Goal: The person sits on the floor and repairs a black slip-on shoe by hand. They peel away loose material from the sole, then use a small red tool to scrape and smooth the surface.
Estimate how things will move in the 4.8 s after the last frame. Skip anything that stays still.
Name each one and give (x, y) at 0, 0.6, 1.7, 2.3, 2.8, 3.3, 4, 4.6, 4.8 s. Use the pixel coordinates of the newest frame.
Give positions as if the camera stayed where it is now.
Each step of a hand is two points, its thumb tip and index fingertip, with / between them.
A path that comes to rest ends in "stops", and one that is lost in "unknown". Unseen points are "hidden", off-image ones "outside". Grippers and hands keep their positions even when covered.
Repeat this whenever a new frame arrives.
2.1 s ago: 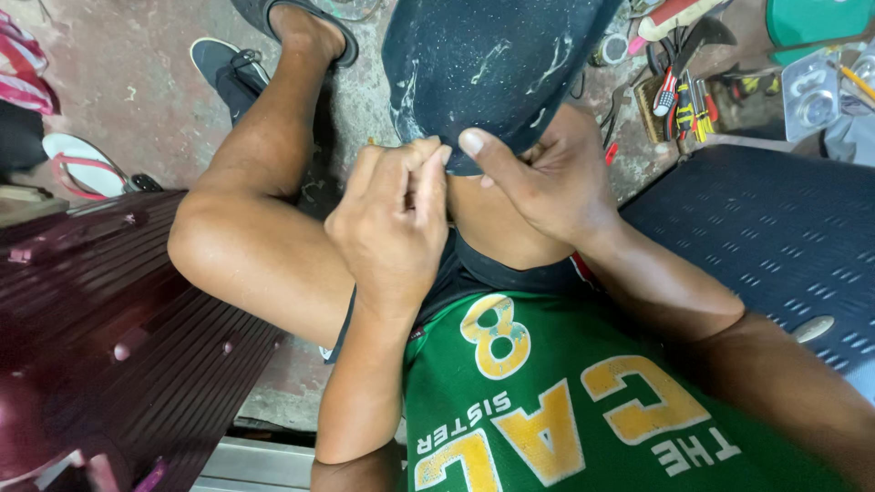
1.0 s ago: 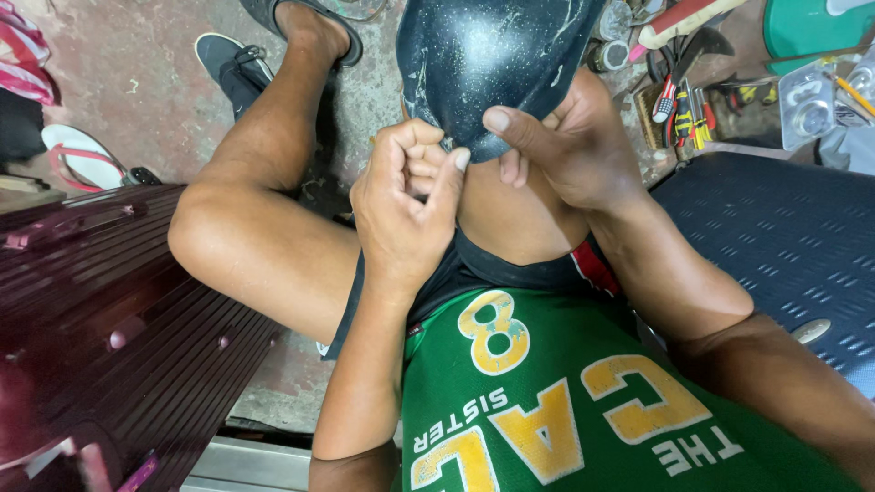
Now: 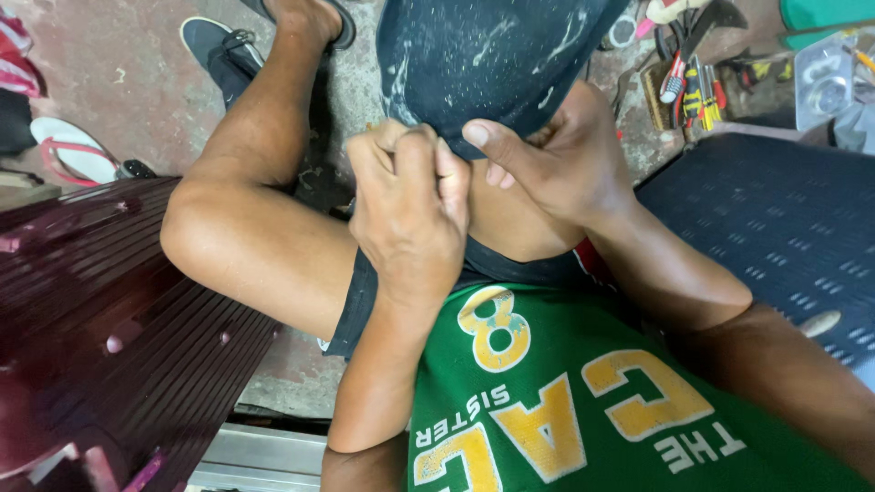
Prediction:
black rubber shoe sole: (489, 55) (482, 62) (402, 68) (323, 120) (345, 131) (375, 123) (371, 120) (347, 118) (333, 123)
left hand: (441, 145)/(429, 135) (439, 143)/(418, 141) (367, 204)/(337, 174) (366, 184)/(334, 179) (385, 167)/(369, 180) (397, 169)/(391, 175) (407, 168)/(399, 164) (396, 163)/(388, 166) (397, 162)/(384, 167)
right hand: (477, 134)/(486, 135) (492, 108)/(501, 95) (510, 103)/(479, 69) (405, 131)/(385, 141) (406, 166)/(388, 168) (423, 179)/(412, 171) (444, 142)/(430, 141) (418, 163)/(413, 150) (419, 163)/(409, 153)

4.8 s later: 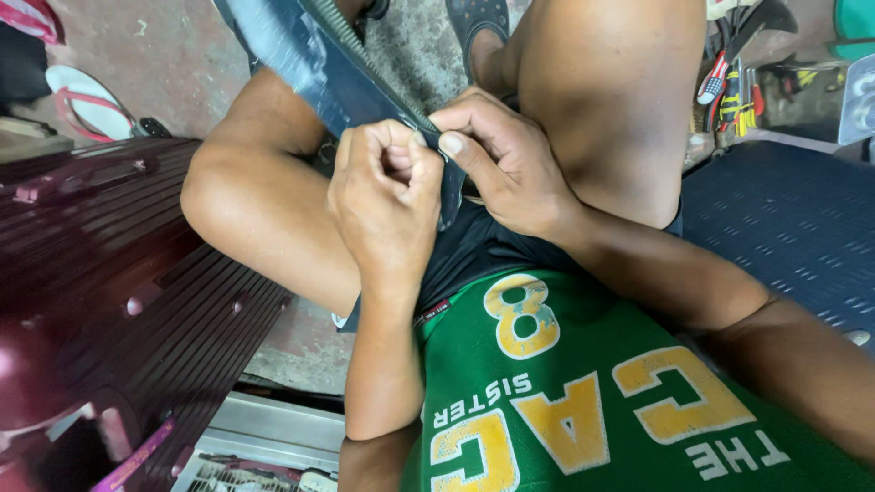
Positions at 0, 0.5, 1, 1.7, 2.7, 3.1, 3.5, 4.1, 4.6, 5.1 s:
black rubber shoe sole: (355, 93) (348, 95) (352, 105) (357, 114) (353, 113) (365, 109) (352, 116) (309, 130) (411, 151) (389, 142)
left hand: (420, 139)/(407, 143) (400, 141)/(380, 147) (379, 152)/(370, 152) (354, 161)/(332, 154) (433, 167)/(426, 161) (433, 173)/(426, 169) (457, 206)/(450, 210) (282, 141)/(267, 107) (362, 148)/(311, 117) (404, 142)/(333, 118)
right hand: (443, 141)/(433, 130) (441, 150)/(426, 138) (443, 152)/(428, 140) (446, 147)/(430, 143) (443, 148)/(427, 142) (441, 145)/(425, 136) (444, 139)/(428, 133) (442, 161)/(424, 155) (452, 106)/(421, 118) (434, 134)/(420, 139)

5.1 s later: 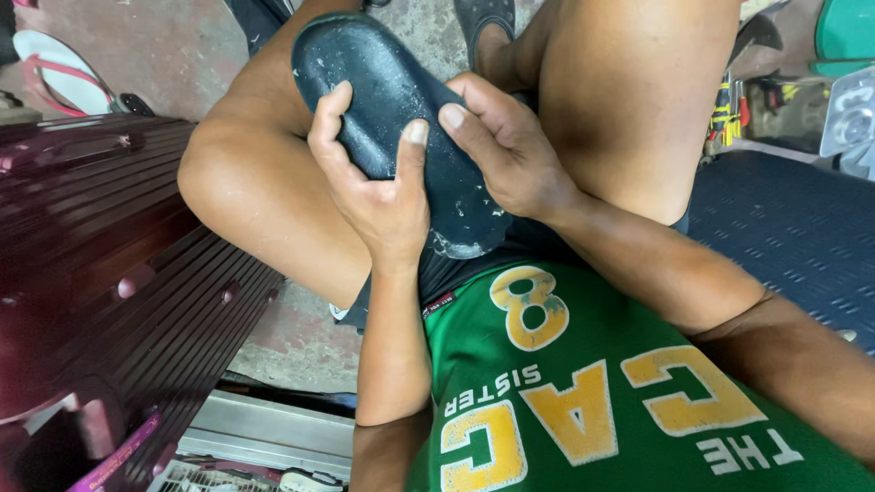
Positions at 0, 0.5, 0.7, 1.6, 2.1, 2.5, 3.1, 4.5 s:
black rubber shoe sole: (403, 123) (411, 123) (419, 120) (415, 136) (422, 131) (405, 118) (409, 130) (412, 135)
left hand: (418, 125)/(347, 94) (430, 133)/(359, 89) (410, 125)/(356, 92) (385, 127)/(368, 106) (392, 135)/(374, 134) (416, 131)/(405, 134) (403, 155)/(397, 162) (393, 158)/(370, 145)
right hand: (451, 117)/(434, 123) (456, 115)/(439, 118) (456, 113)/(436, 117) (442, 120)/(427, 81) (444, 110)/(443, 44) (434, 125)/(426, 70) (443, 145)/(431, 105) (444, 156)/(426, 109)

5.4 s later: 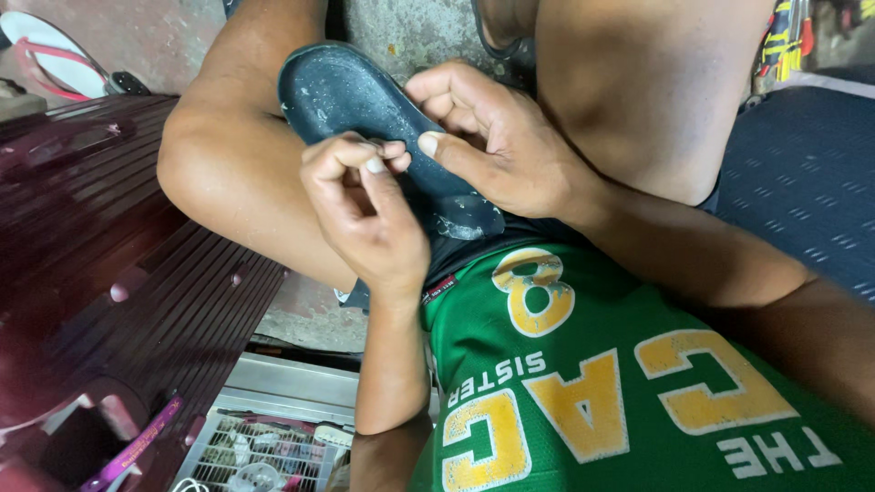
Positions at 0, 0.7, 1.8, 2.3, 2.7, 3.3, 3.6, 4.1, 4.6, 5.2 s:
black rubber shoe sole: (387, 126) (388, 139) (387, 96) (400, 92) (401, 101) (389, 111) (391, 112) (388, 114) (397, 114) (409, 112)
left hand: (370, 154)/(368, 153) (355, 160)/(351, 156) (403, 138)/(393, 140) (404, 132)/(376, 138) (388, 152)/(377, 160) (388, 166)/(385, 178) (382, 163)/(369, 189) (379, 164)/(371, 186) (343, 168)/(329, 178) (415, 141)/(362, 86)
right hand: (426, 143)/(408, 107) (424, 149)/(402, 107) (441, 128)/(438, 73) (451, 122)/(445, 65) (452, 117)/(441, 69) (447, 112)/(432, 70) (442, 115)/(431, 80) (441, 122)/(426, 71) (448, 110)/(437, 73) (459, 94)/(447, 50)

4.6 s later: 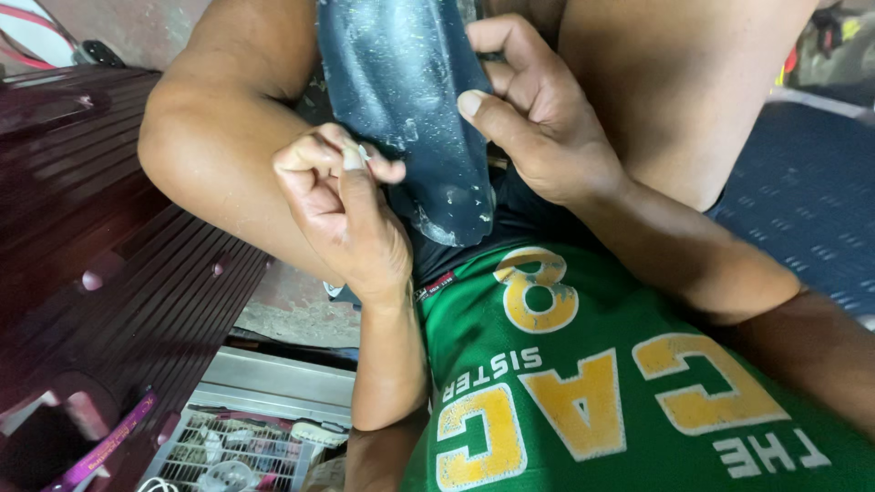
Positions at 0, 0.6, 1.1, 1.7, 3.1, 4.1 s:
left hand: (353, 153)/(338, 163) (430, 132)/(379, 70) (418, 111)/(381, 90) (433, 123)/(396, 96) (418, 128)/(382, 111) (359, 160)/(356, 150)
right hand: (467, 103)/(459, 64) (479, 88)/(470, 41) (466, 101)/(456, 66) (472, 99)/(461, 61) (465, 101)/(463, 43) (469, 102)/(455, 63)

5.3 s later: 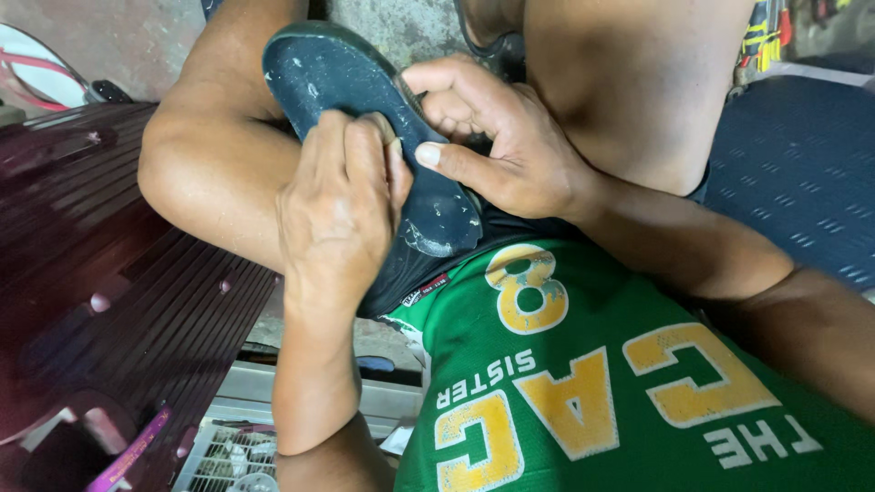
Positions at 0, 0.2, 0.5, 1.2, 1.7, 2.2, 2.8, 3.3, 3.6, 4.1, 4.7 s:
black rubber shoe sole: (376, 116) (385, 114) (389, 115) (374, 119) (384, 129) (373, 123) (392, 119) (398, 107) (402, 98) (403, 99) (417, 118)
left hand: (397, 142)/(380, 133) (395, 138)/(378, 130) (357, 133)/(348, 127) (384, 109)/(304, 84) (414, 148)/(334, 81) (391, 121)/(332, 95) (423, 150)/(355, 82) (373, 134)/(356, 108) (349, 115)/(371, 137) (388, 94)/(397, 91) (338, 112)/(375, 149)
right hand: (430, 154)/(410, 90) (429, 143)/(402, 74) (428, 113)/(408, 55) (421, 130)/(400, 95) (425, 133)/(403, 92) (423, 135)/(400, 94) (430, 107)/(411, 71) (410, 85)/(403, 41) (424, 69)/(413, 24) (402, 79)/(385, 12) (453, 75)/(460, 64)

